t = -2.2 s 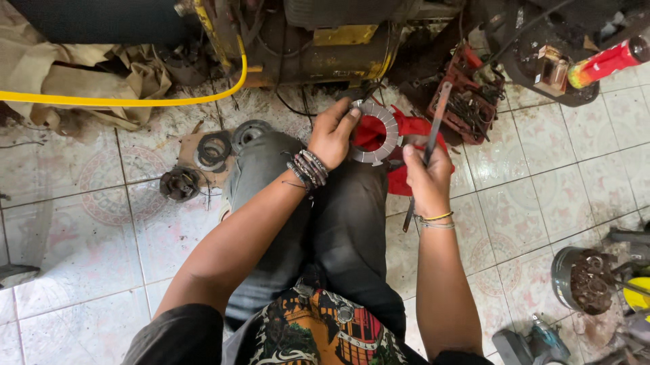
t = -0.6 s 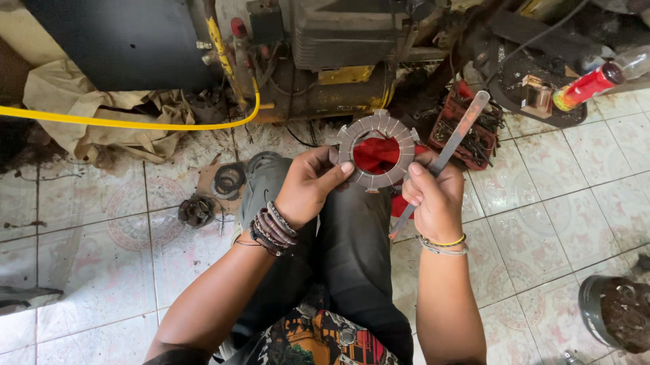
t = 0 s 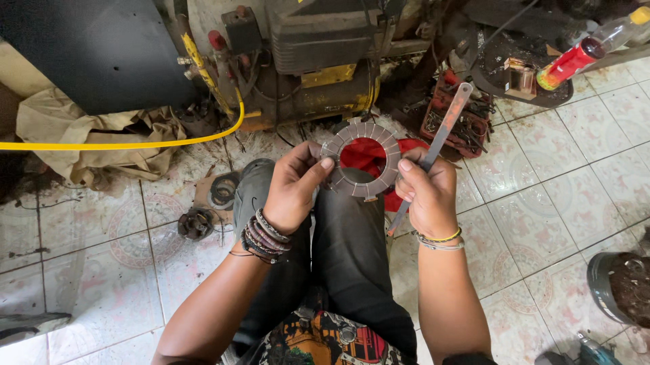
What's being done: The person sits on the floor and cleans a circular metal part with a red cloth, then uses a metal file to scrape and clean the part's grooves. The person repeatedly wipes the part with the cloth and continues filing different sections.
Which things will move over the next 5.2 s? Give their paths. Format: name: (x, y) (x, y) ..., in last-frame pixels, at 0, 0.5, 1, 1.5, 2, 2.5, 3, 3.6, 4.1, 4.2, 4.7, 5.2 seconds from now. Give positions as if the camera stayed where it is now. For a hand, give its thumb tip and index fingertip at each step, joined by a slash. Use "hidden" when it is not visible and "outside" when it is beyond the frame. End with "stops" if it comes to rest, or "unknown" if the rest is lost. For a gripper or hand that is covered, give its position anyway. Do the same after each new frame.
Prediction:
grooved ring-shaped clutch plate: (362, 160) (356, 154) (328, 152) (323, 157) (317, 159) (306, 144) (315, 157) (353, 190) (355, 208) (354, 212) (358, 198) (355, 198)
thin metal hacksaw blade: (430, 158) (417, 155) (379, 150) (363, 152) (350, 145) (343, 115) (351, 128) (391, 187) (381, 220) (380, 227) (391, 206) (385, 211)
left hand: (329, 161)/(330, 165) (326, 158)/(325, 162) (300, 160)/(301, 161) (296, 163)/(297, 165) (295, 160)/(299, 160) (284, 147)/(287, 147) (301, 146)/(301, 146) (352, 176)/(353, 168) (352, 185)/(354, 183) (351, 191)/(346, 187) (353, 176)/(352, 179) (349, 176)/(348, 183)
right hand: (401, 161)/(400, 164) (392, 153)/(391, 156) (362, 152)/(361, 150) (353, 158)/(355, 155) (332, 145)/(335, 163) (317, 118)/(329, 136) (334, 138)/(342, 142) (390, 191)/(381, 187) (389, 236)/(374, 211) (389, 243)/(372, 218) (397, 223)/(382, 194) (395, 225)/(374, 201)

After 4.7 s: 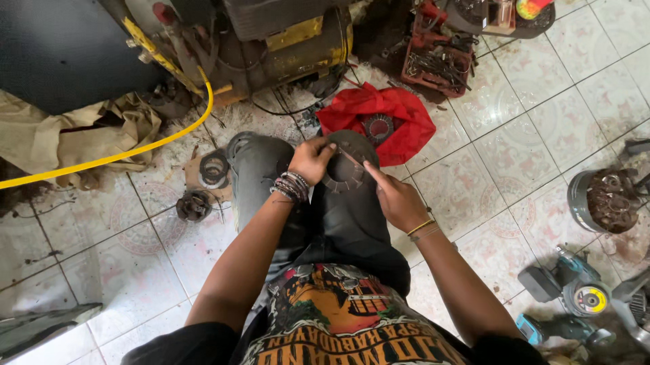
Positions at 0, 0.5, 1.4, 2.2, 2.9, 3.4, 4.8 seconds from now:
thin metal hacksaw blade: (374, 173) (369, 179) (376, 182) (380, 194) (394, 197) (381, 198) (369, 202)
left hand: (334, 146)/(334, 148) (330, 146)/(331, 153) (327, 153)/(326, 163) (330, 152)/(325, 168) (329, 154)/(326, 169) (338, 143)/(331, 155) (341, 148)/(328, 151)
right hand: (381, 188)/(363, 163) (380, 191)/(357, 171) (382, 190)/(361, 173) (383, 199)/(357, 179) (392, 202)/(367, 183) (385, 204)/(362, 182) (370, 208)/(351, 180)

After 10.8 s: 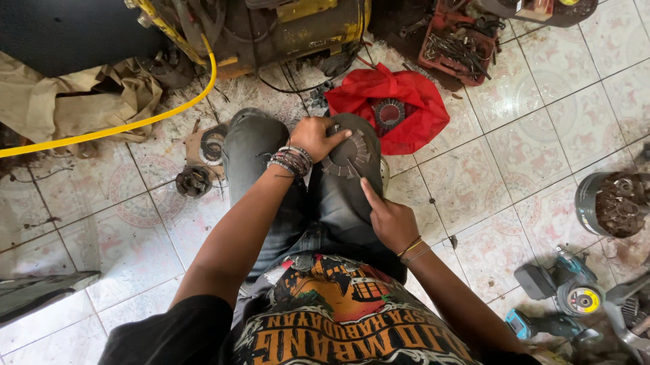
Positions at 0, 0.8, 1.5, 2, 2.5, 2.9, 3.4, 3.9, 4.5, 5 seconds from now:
thin metal hacksaw blade: (377, 201) (378, 200) (376, 197) (376, 201) (372, 192) (377, 202) (376, 199) (376, 196) (373, 193) (396, 197)
right hand: (377, 208)/(361, 180) (376, 204)/(362, 176) (376, 202)/(360, 174) (378, 206)/(361, 177) (373, 196)/(356, 168) (378, 208)/(360, 180) (377, 203)/(360, 177) (376, 202)/(359, 175) (374, 196)/(356, 170) (395, 201)/(393, 171)

